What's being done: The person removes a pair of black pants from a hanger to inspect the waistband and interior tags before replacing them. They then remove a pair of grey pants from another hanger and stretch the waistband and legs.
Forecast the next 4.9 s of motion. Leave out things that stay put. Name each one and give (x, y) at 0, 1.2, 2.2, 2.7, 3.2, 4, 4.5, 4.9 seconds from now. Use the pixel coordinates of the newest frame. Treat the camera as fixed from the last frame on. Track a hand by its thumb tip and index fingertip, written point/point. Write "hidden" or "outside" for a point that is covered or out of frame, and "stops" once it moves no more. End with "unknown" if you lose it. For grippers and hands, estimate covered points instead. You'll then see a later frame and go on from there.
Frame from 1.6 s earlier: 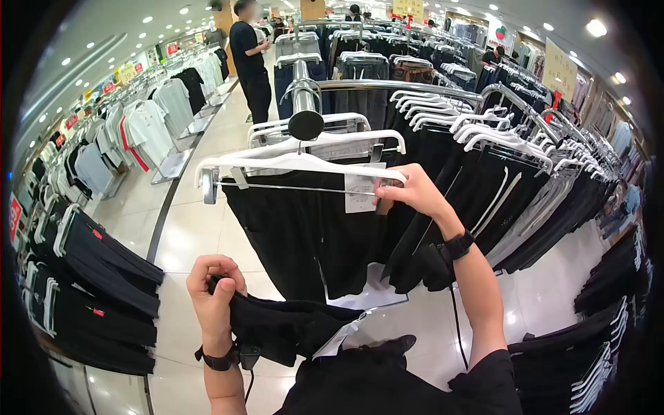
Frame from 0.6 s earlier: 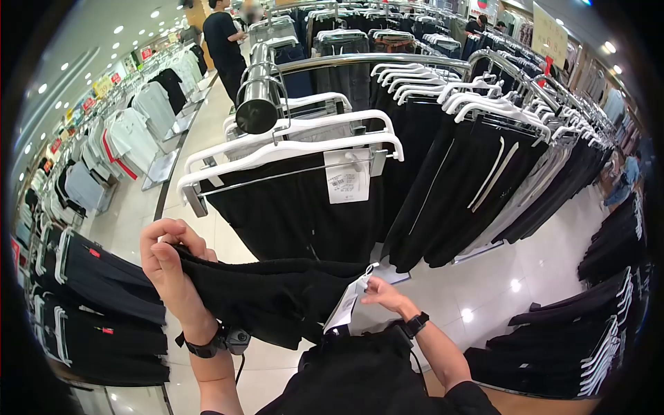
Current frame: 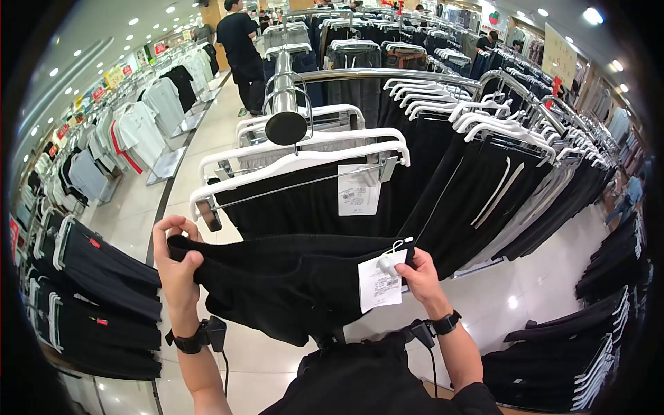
black pants: (290, 280) (352, 285) (418, 270) (418, 303) (388, 306) (404, 293) (421, 288) (425, 293)
left hand: (200, 253)/(182, 220) (206, 252)/(198, 262) (343, 226)/(323, 236) (430, 263)/(411, 266) (349, 260)/(328, 272) (347, 302)/(328, 286) (353, 294)/(340, 276) (347, 298)/(329, 291)
right hand: (394, 266)/(391, 256) (462, 227)/(459, 231) (494, 238)/(487, 237) (436, 303)/(423, 268) (415, 282)/(419, 267) (444, 281)/(462, 267) (462, 278)/(468, 262) (461, 290)/(461, 253)

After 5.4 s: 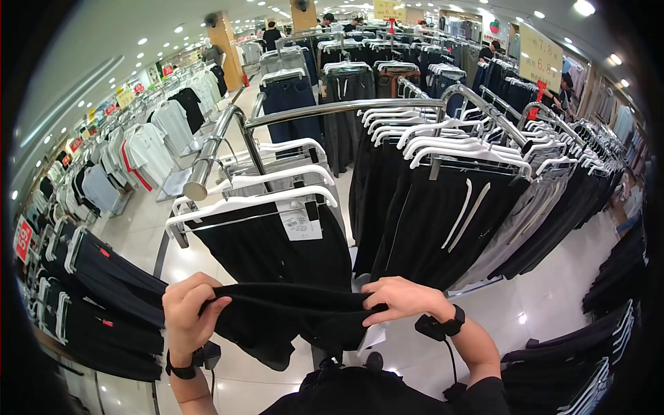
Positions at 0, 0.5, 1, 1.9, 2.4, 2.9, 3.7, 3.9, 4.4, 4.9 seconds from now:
black pants: (290, 314) (268, 315) (282, 294) (292, 284) (293, 274) (301, 282) (310, 321) (310, 322) (326, 289) (378, 237)
left hand: (232, 297)/(211, 296) (200, 284)/(179, 286) (188, 271)/(173, 271) (233, 259)/(223, 259) (299, 280)/(277, 256) (302, 302)/(283, 269) (303, 304)/(290, 274) (307, 301)/(295, 277) (320, 306)/(297, 263) (340, 307)/(326, 284)
right hand: (367, 326)/(371, 310) (366, 317)/(368, 302) (407, 260)/(413, 248) (380, 253)/(395, 247) (305, 299)/(304, 270) (325, 308)/(305, 287) (323, 291)/(333, 284) (317, 295)/(320, 268) (344, 277)/(347, 236) (445, 163)/(428, 67)

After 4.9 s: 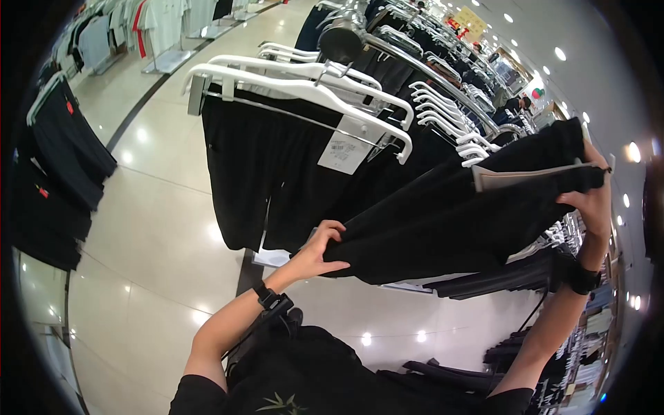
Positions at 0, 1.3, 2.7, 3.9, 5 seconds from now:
black pants: (456, 218) (426, 254) (491, 262) (461, 229) (480, 230)
left hand: (345, 266)/(340, 235) (247, 273)/(245, 269) (255, 275)/(254, 269) (325, 275)/(327, 251) (301, 280)/(301, 274)
right hand: (554, 199)/(570, 133) (628, 217)/(629, 211) (599, 229)/(612, 206) (613, 165)/(616, 137) (634, 163)/(637, 140)

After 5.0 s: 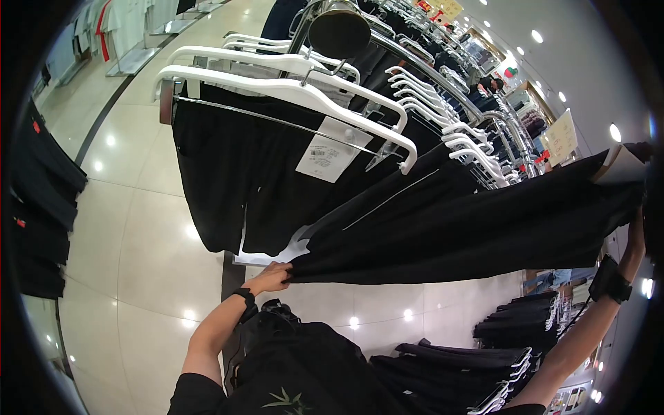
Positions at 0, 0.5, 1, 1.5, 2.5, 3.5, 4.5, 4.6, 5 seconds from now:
black pants: (477, 237) (471, 252) (419, 269) (361, 266) (318, 302) (316, 301) (434, 277) (405, 282) (378, 284)
left hand: (287, 287)/(287, 280) (267, 294)/(267, 287) (220, 281)/(217, 274) (164, 265)/(162, 257) (74, 249)/(70, 235) (57, 248)/(58, 245) (152, 242)/(146, 241) (211, 251)/(206, 233) (370, 291)/(377, 258)
right hand: (634, 178)/(637, 153) (641, 198)/(644, 178) (626, 219)/(628, 210) (578, 251)/(580, 248) (520, 280)/(521, 281) (526, 272)/(531, 270) (466, 258)/(480, 234) (434, 262)/(449, 239) (386, 277)/(398, 258)

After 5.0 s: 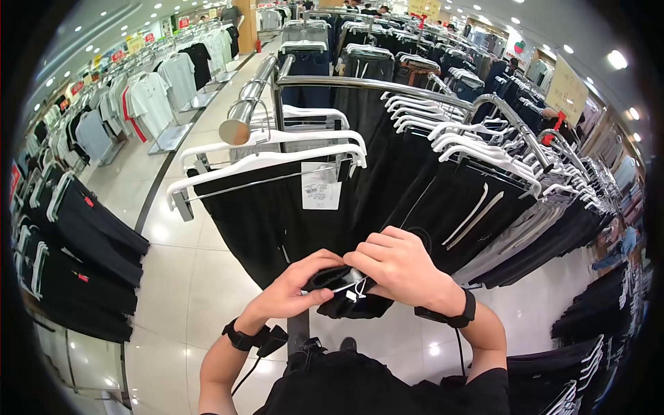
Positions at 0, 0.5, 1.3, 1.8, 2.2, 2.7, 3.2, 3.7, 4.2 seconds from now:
black pants: (348, 290) (338, 261) (307, 285) (306, 297) (310, 290) (321, 284) (329, 287) (325, 298) (325, 295)
left hand: (336, 296)/(344, 267) (302, 241)/(306, 239) (265, 255)/(274, 250) (252, 283)/(237, 279) (254, 295)/(242, 267) (255, 276)/(254, 267) (271, 283)/(264, 270) (313, 258)/(301, 258) (288, 243)/(278, 250)
right hand: (363, 286)/(358, 265) (396, 267)/(378, 255) (377, 288)/(363, 255) (338, 262)/(342, 265) (348, 256)/(352, 256) (367, 242)/(371, 242) (375, 242)/(378, 244) (360, 270)/(380, 230) (384, 277)/(381, 271)

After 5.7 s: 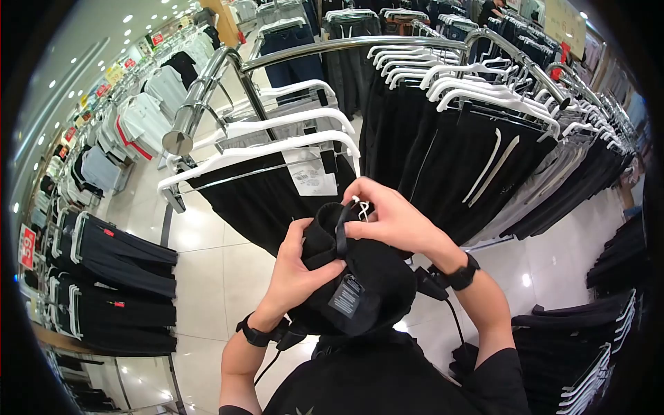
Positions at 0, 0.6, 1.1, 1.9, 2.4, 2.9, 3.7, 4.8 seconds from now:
black pants: (353, 275) (335, 270) (326, 277) (337, 279) (339, 279) (341, 276) (337, 275) (339, 281)
left hand: (341, 264)/(320, 226) (325, 252)/(303, 223) (320, 255)/(296, 229) (333, 257)/(312, 232) (334, 271)/(312, 230) (358, 293)/(313, 226) (346, 280)/(319, 229) (344, 291)/(318, 236)
right hand: (349, 231)/(347, 204) (363, 251)/(376, 233) (363, 270)/(370, 266) (374, 266)/(382, 265) (380, 251)/(386, 246) (361, 246)/(370, 239) (356, 212)/(361, 207) (360, 223)/(363, 217)

